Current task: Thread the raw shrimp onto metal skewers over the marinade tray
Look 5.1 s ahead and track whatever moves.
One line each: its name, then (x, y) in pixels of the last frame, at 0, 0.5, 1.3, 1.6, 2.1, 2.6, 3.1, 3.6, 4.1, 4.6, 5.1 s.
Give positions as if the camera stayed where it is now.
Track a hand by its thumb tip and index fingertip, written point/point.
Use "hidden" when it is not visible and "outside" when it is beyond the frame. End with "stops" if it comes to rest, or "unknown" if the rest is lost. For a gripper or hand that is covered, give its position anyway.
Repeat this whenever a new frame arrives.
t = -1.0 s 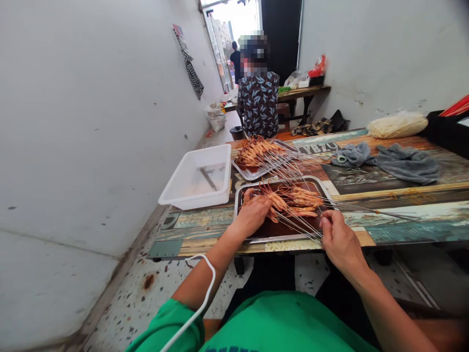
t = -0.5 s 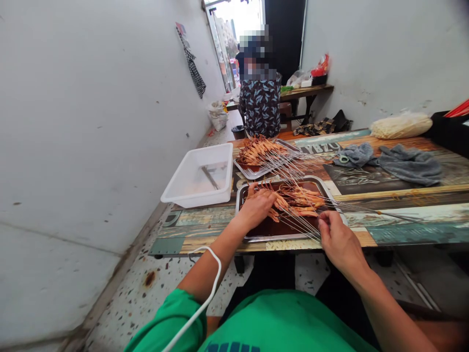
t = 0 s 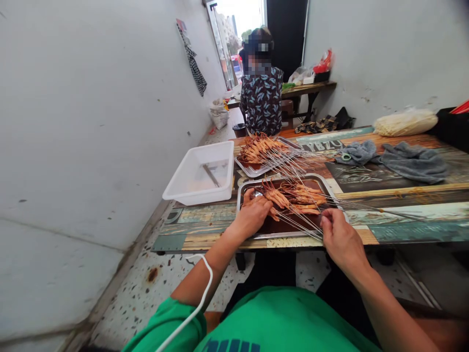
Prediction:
bunch of shrimp skewers: (278, 202) (279, 202) (283, 209) (284, 210) (285, 210) (286, 211) (286, 212) (286, 213) (284, 214) (274, 211) (272, 209)
left hand: (266, 209)/(273, 210) (266, 217)/(275, 213) (279, 211)/(290, 211) (287, 208)/(286, 209) (288, 208)/(288, 211) (284, 209)/(289, 212) (283, 209)/(287, 213) (282, 212)/(284, 216) (281, 215)/(284, 215) (266, 221)/(270, 219) (267, 223)/(271, 220)
right hand: (324, 218)/(323, 215) (324, 217)/(322, 214) (325, 217)/(323, 214) (325, 217)/(323, 215) (325, 217)/(323, 215) (327, 217)/(324, 215) (325, 218)/(323, 216) (319, 225)/(317, 224) (329, 253)/(326, 256) (329, 252)/(333, 265) (325, 261)/(318, 250)

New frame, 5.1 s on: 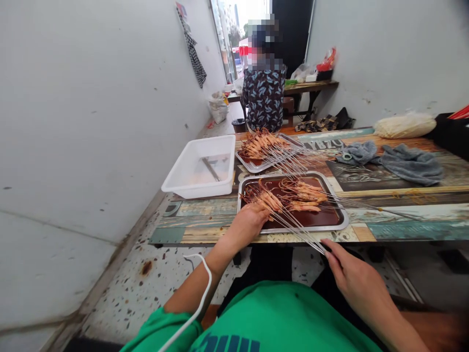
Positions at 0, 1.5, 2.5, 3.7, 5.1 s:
left hand: (269, 219)/(272, 216) (253, 205)/(258, 196) (262, 209)/(267, 205) stops
right hand: (326, 256)/(318, 246) (314, 244)/(303, 238) (357, 212)/(356, 214) (355, 210)/(349, 212) (351, 220)/(348, 214)

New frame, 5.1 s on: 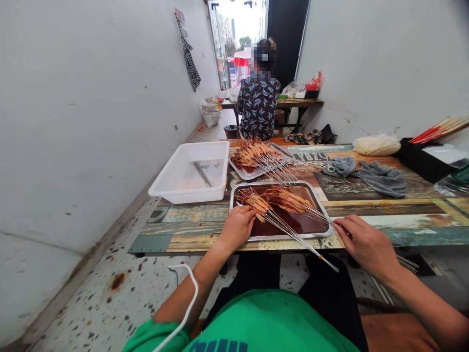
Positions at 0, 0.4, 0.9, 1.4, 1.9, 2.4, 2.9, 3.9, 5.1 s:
bunch of shrimp skewers: (261, 207) (261, 207) (261, 207) (260, 208) (259, 210) (262, 208) (280, 209) (286, 207) (286, 207)
bunch of shrimp skewers: (295, 202) (291, 202) (287, 206) (275, 201) (262, 204) (265, 203) (284, 203) (290, 201) (290, 201)
left hand: (255, 217)/(260, 213) (255, 218)/(260, 213) (254, 218)/(259, 213) (255, 217)/(260, 215) (253, 218)/(258, 217) (251, 218)/(256, 213) (255, 219)/(258, 216) (261, 179)/(266, 174) (254, 162)/(253, 161)
right hand: (336, 228)/(333, 222) (334, 229)/(330, 225) (328, 237)/(316, 230) (315, 234)/(302, 223) (294, 236)/(287, 225) (301, 236)/(301, 235) (331, 237)/(324, 230) (392, 195)/(387, 197) (269, 172)/(271, 176)

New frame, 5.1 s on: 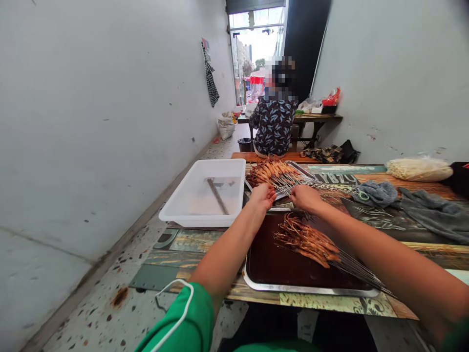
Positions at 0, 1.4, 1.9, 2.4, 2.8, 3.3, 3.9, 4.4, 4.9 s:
left hand: (273, 186)/(272, 185) (282, 191)/(281, 191) (279, 191)/(280, 190) stops
right hand: (290, 198)/(292, 202) (281, 194)/(291, 197) (278, 194)/(286, 202) (294, 195)/(298, 196) (294, 197)/(298, 196) (295, 193)/(299, 198) (279, 195)/(283, 200) (295, 198)/(299, 197) (296, 199)/(300, 196)

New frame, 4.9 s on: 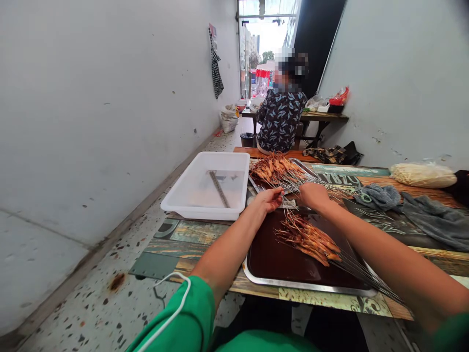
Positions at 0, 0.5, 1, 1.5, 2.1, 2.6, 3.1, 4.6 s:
right hand: (300, 197)/(303, 195) (299, 192)/(300, 195) (297, 194)/(297, 197) (294, 193)/(298, 196) (295, 196)/(297, 193) (289, 191)/(295, 197) (285, 192)/(290, 198) (292, 181)/(295, 181)

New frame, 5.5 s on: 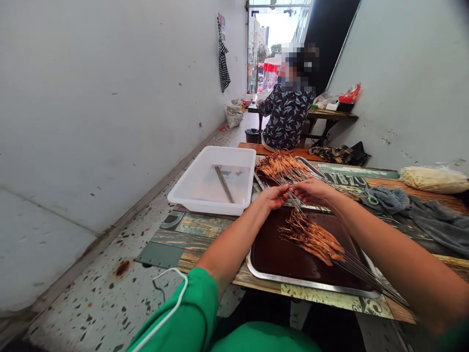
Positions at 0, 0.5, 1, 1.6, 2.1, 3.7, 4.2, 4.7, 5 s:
bunch of shrimp skewers: (282, 174) (285, 172) (288, 169) (324, 139) (308, 131) (306, 151) (341, 214) (334, 233) (337, 234)
left hand: (289, 185)/(290, 186) (292, 185)/(293, 185) (310, 190)/(307, 193) (328, 191)/(330, 197) (296, 194)/(298, 200) (337, 216)/(343, 224) (431, 290)/(434, 291) (389, 258)/(396, 266) (392, 263)/(390, 267)
right hand: (291, 182)/(293, 190) (289, 177)/(293, 186) (288, 185)/(298, 187) (313, 179)/(322, 184) (293, 180)/(294, 188) (326, 202)/(330, 213) (393, 254)/(402, 268) (397, 272)/(394, 278) (405, 268)/(402, 272)

